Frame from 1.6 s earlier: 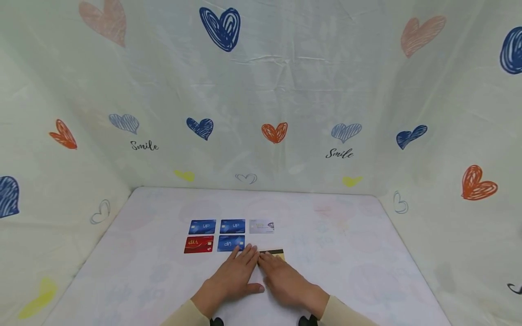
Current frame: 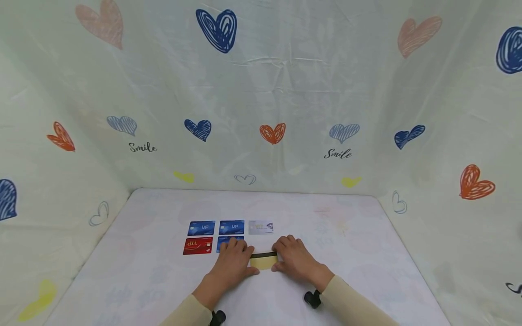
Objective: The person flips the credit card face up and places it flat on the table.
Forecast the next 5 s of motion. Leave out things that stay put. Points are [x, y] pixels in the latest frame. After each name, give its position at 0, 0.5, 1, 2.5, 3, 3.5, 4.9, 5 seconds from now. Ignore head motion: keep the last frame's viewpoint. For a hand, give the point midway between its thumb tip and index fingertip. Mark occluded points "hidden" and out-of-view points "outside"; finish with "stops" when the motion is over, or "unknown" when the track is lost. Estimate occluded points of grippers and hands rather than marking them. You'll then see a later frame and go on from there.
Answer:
gold credit card: [263, 261] [264, 261] [264, 255] [263, 248] [258, 245] [261, 248] stops
left hand: [253, 265] [254, 264] [253, 257] [259, 251] [252, 249] [253, 251] stops
right hand: [270, 263] [271, 262] [270, 258] [259, 252] [263, 247] [266, 249] [270, 253] [270, 253]

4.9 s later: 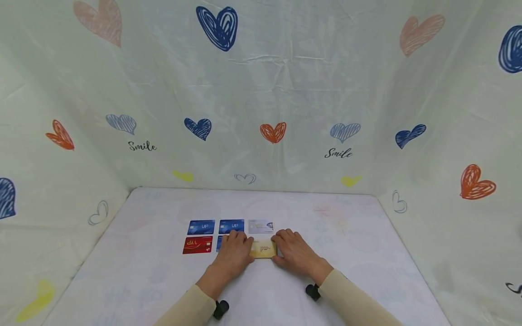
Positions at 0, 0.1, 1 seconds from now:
left hand: [251, 252] [251, 253] [261, 269]
right hand: [270, 252] [270, 252] [269, 264]

